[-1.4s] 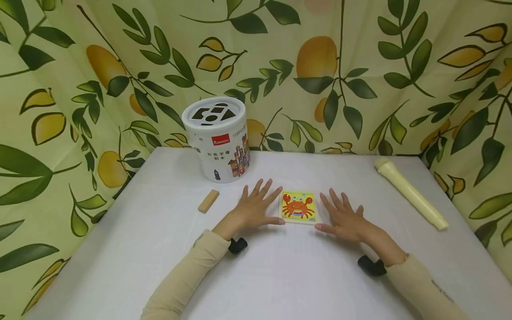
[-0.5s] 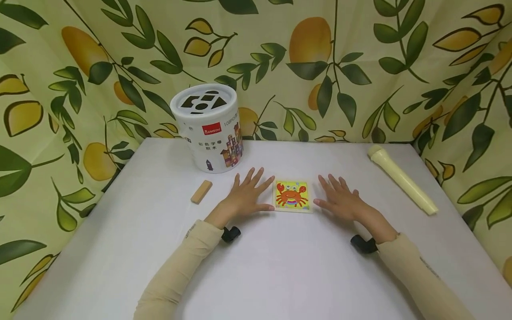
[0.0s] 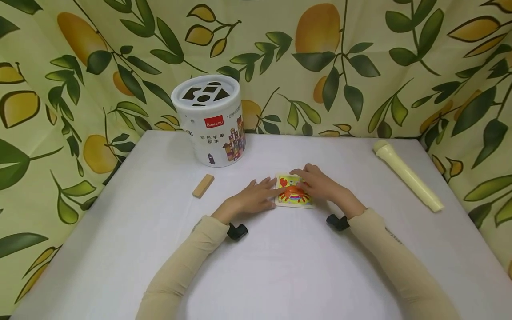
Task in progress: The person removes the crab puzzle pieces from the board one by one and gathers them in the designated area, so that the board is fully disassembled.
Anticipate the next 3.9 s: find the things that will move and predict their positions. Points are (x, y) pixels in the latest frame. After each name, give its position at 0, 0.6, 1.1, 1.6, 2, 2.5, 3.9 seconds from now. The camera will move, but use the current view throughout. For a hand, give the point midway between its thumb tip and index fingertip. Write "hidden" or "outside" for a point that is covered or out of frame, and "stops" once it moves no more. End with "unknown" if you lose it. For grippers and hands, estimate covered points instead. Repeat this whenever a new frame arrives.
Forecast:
puzzle piece with crab's left claw: (284, 181) (284, 182) (284, 181) (285, 180) (293, 177) (324, 183) hidden
right hand: (296, 181) (287, 181) (287, 178) (291, 177) (301, 171) (333, 177) (293, 185)

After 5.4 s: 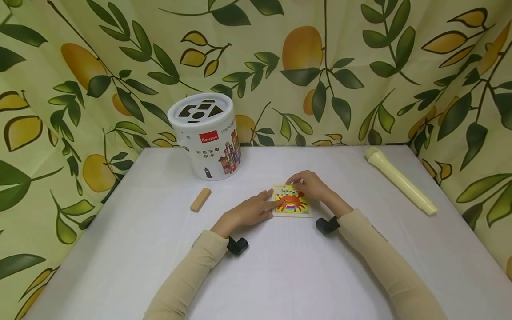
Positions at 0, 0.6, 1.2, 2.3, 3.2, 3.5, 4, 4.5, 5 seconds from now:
puzzle piece with crab's eyes: (290, 189) (302, 183) (336, 188) hidden (337, 190) stops
puzzle piece with crab's right claw: (301, 193) (301, 193) (301, 193) (301, 193) (301, 191) (301, 191) (302, 190) (336, 182) (353, 191)
right hand: (293, 186) (309, 179) (343, 184) (312, 188) (300, 195) (301, 192) (307, 182) (341, 174) (357, 184)

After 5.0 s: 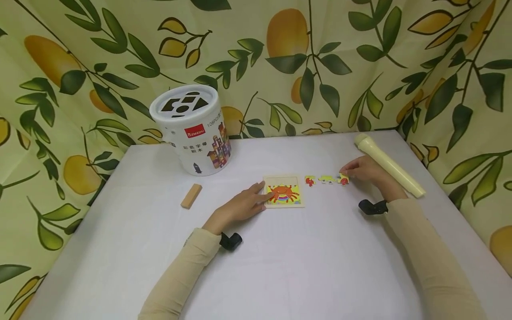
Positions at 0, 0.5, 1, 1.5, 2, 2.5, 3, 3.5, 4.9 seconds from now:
puzzle piece with crab's left side: (273, 190) (273, 190) (273, 190) (272, 191) (272, 190) (273, 189) (282, 182) (315, 190) hidden
right hand: (347, 172) (345, 174) (293, 181) (275, 190) (274, 190) (276, 187) (287, 178) (320, 186) (286, 187)

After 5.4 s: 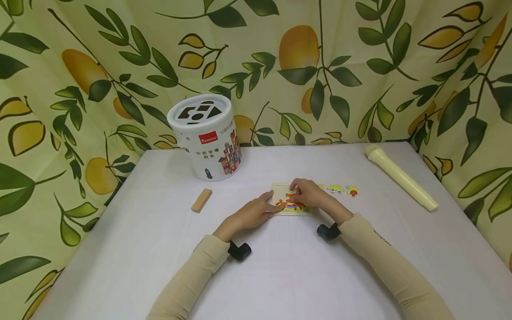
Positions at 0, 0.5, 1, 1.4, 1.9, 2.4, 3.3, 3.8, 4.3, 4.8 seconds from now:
puzzle piece with crab's orange body: (291, 197) (291, 196) (292, 193) (311, 190) (336, 200) (339, 202) hidden hidden hidden hidden
right hand: (293, 196) (293, 195) (296, 191) (315, 185) (343, 195) (346, 197) (303, 197) (304, 199) (305, 196) (310, 190)

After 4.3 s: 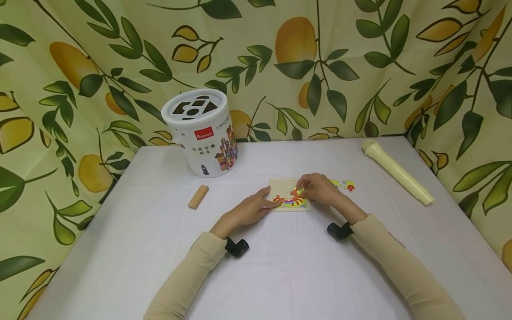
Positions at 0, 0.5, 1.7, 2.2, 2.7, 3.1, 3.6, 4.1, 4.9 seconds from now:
puzzle piece with crab's right side: (298, 192) (300, 191) (353, 199) stops
puzzle piece with crab's left legs: (278, 200) (278, 200) (278, 200) (278, 200) (277, 201) (277, 202) (277, 201) (278, 200) (298, 196)
right hand: (303, 192) (307, 186) (360, 195) (331, 192) (281, 198) (280, 202) (280, 202) (281, 201) (301, 191)

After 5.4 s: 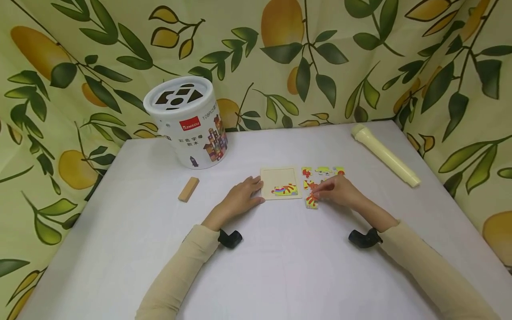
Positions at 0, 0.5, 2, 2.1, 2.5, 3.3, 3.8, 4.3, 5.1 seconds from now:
puzzle piece with rainbow stripes: (279, 190) (279, 190) (278, 192) (278, 192) (279, 191) (281, 190) (316, 191) (333, 204) (332, 204)
right hand: (317, 196) (316, 192) (280, 194) (281, 195) (280, 195) (287, 185) (324, 187) (340, 200) (293, 187)

